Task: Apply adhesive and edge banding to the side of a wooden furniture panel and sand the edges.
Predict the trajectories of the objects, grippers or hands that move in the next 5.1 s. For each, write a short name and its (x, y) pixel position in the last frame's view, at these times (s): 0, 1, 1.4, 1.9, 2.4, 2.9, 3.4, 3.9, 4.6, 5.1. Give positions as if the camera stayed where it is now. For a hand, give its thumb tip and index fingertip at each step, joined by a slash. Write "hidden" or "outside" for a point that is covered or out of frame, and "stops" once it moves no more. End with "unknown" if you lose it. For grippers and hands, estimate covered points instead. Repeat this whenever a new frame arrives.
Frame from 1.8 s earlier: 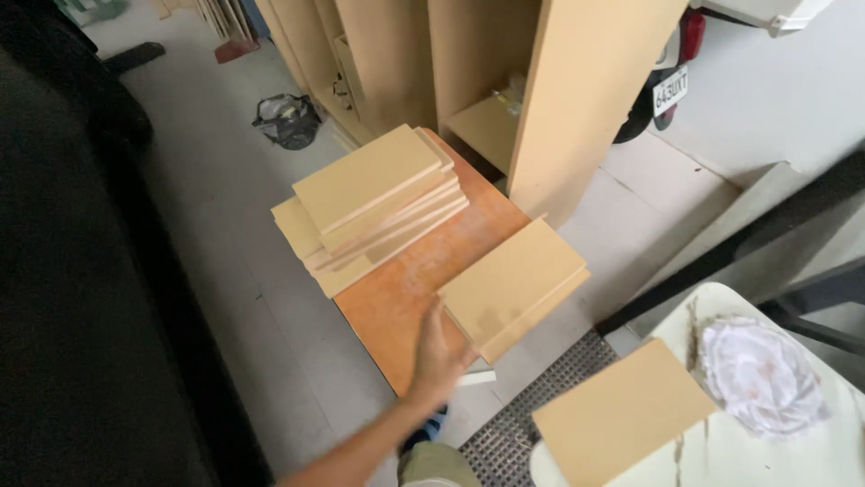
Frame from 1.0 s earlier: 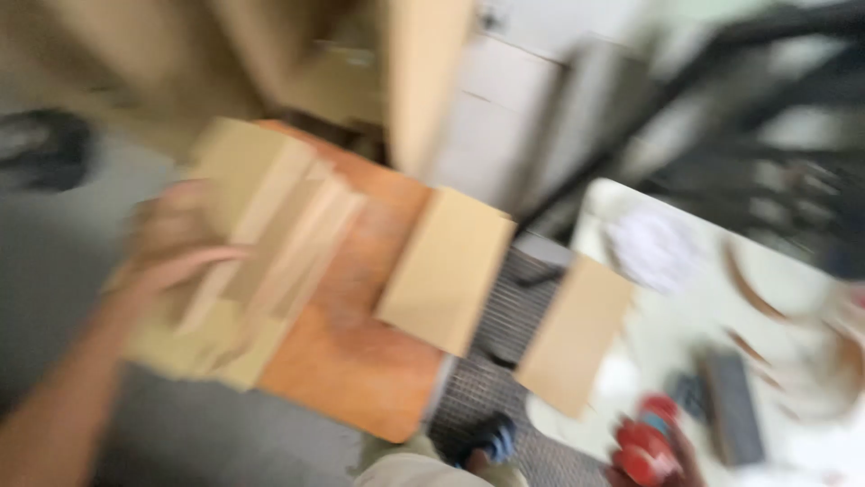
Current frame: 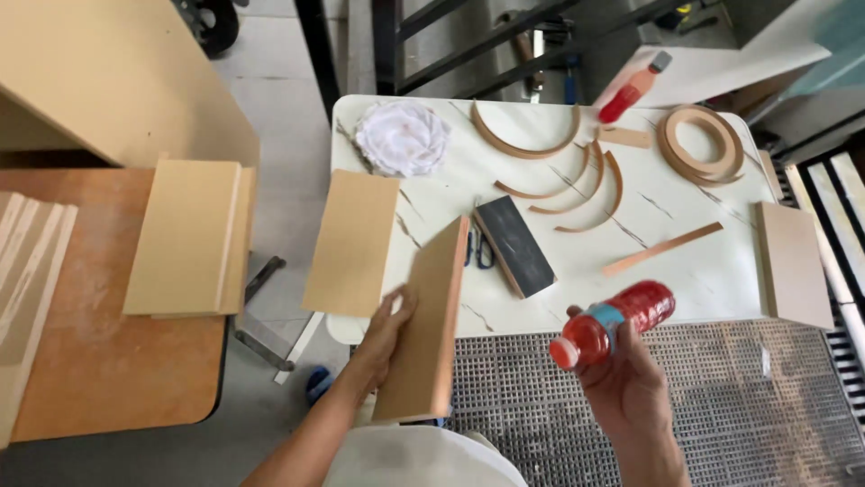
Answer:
tan wooden panel: (427, 322) (475, 260) (468, 268) (472, 271) (472, 271) (474, 273) (462, 266) (453, 269) (461, 261) (461, 260)
red adhesive bottle with blue label: (615, 323) (657, 329) (693, 329) (693, 326) (690, 320) (672, 320) (621, 297) (548, 182) (538, 171) (537, 173)
black sanding block: (514, 246) (514, 246) (514, 246) (520, 234) (563, 265) (562, 285) stops
left hand: (411, 295)/(409, 286) (452, 362)/(462, 274) (460, 349)/(448, 297) (556, 278)/(522, 253) (576, 323)/(531, 278) (464, 373)/(480, 306) (435, 321)/(433, 295) (430, 309)/(411, 293) (434, 305)/(418, 292) (437, 304)/(419, 290)
right hand: (631, 324)/(597, 308) (678, 327)/(644, 315) (710, 328)/(675, 319) (713, 328)/(678, 317) (708, 318)/(673, 312) (689, 317)/(656, 311) (637, 290)/(602, 289) (532, 192)/(535, 178) (512, 193)/(521, 171) (516, 191)/(522, 173)

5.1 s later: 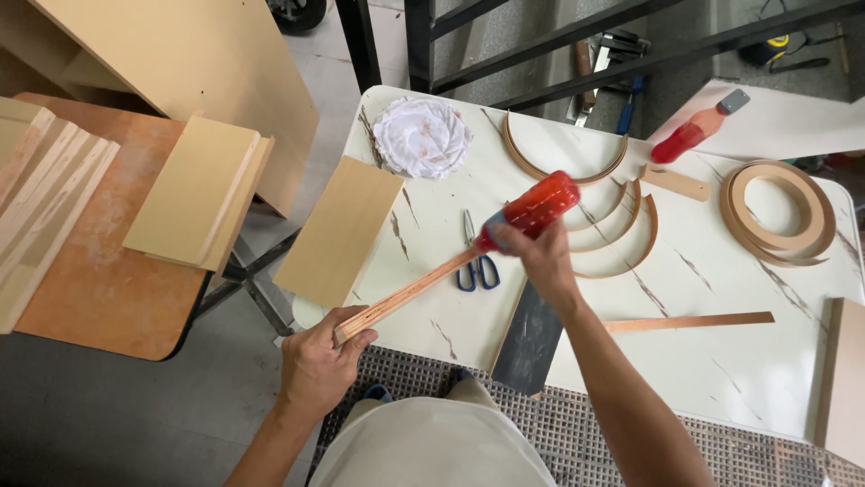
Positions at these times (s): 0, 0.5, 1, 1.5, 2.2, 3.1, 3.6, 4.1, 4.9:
tan wooden panel: (408, 291) (399, 297) (392, 305) (374, 323) (373, 319) (362, 310) (378, 288) (379, 258) (145, 310)
red adhesive bottle with blue label: (530, 212) (505, 226) (495, 241) (472, 266) (448, 293) (689, 284) (634, 246) (537, 274) (559, 234)
left hand: (376, 331)/(362, 312) (376, 332)/(363, 313) (377, 334)/(365, 316) (380, 337)/(368, 322) (371, 335)/(374, 318) (266, 340)/(255, 321) (299, 320)/(292, 293) (344, 288)/(355, 271) (140, 373)/(122, 363)
right hand: (499, 228)/(515, 209) (478, 239)/(493, 221) (467, 248)/(480, 234) (440, 277)/(460, 253) (402, 316)/(422, 285) (701, 282)/(676, 259) (601, 252)/(603, 223) (467, 295)/(496, 267) (575, 227)/(556, 217)

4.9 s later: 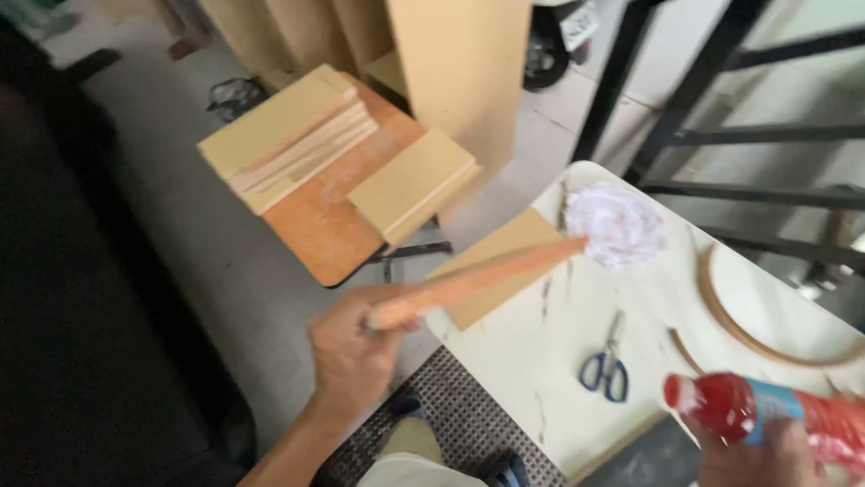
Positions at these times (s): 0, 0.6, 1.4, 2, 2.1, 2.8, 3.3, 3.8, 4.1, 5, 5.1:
tan wooden panel: (473, 280) (283, 219) (199, 163) (276, 228) (276, 240) (315, 232) (329, 240) stops
tan wooden panel: (281, 126) (281, 126) (281, 126) (281, 126) (281, 126) (281, 126) (293, 146) (302, 151) (374, 235) (563, 366) (559, 370)
red adhesive bottle with blue label: (773, 415) (604, 328) (496, 249) (400, 367) (369, 361) (397, 403) outside (393, 457) outside outside outside
left hand: (401, 308)/(400, 296) (254, 260)/(258, 260) (198, 203)/(206, 192) (252, 248)/(265, 253) (254, 252)/(267, 259) (300, 231)/(318, 231) (314, 166)/(293, 118) (306, 139)/(289, 129) (378, 217)/(390, 213) (472, 435)/(542, 397) (496, 404)/(541, 401)
right hand: (805, 422)/(777, 396) (699, 249)/(674, 246) (510, 244)/(478, 247) (413, 354)/(417, 344) (370, 357)/(384, 349) (386, 377)/(398, 387) (489, 465)/outside (388, 460)/(411, 451) outside outside outside

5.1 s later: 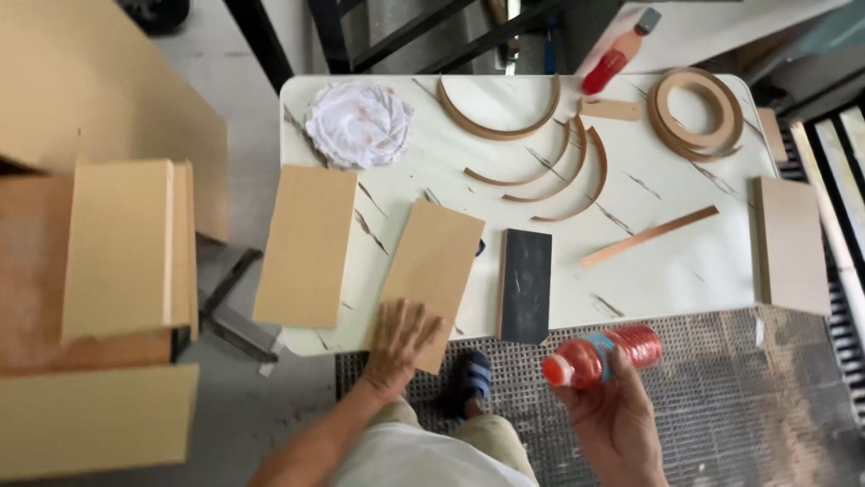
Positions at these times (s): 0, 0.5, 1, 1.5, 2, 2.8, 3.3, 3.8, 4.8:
tan wooden panel: (430, 281) (452, 354) (462, 387) (457, 390) (452, 387) (431, 399) (416, 408) (393, 430) (436, 455)
red adhesive bottle with blue label: (603, 356) (599, 260) (549, 227) (549, 234) (542, 243) (517, 260) (511, 272) (496, 290) (523, 268)
left hand: (413, 351)/(439, 316) (391, 367)/(373, 348) (395, 362)/(383, 347) (390, 360)/(378, 347) (388, 360)/(378, 348) (392, 361)/(383, 349) (398, 362)/(388, 351) (401, 359)/(393, 348) (413, 370)/(402, 363)
right hand: (626, 352)/(598, 339) (581, 267)/(572, 253) (514, 240)/(528, 217) (511, 252)/(531, 225) (509, 254)/(516, 241) (486, 281)/(489, 265) (476, 298)/(487, 272) (447, 333)/(461, 294) (506, 300)/(501, 274)

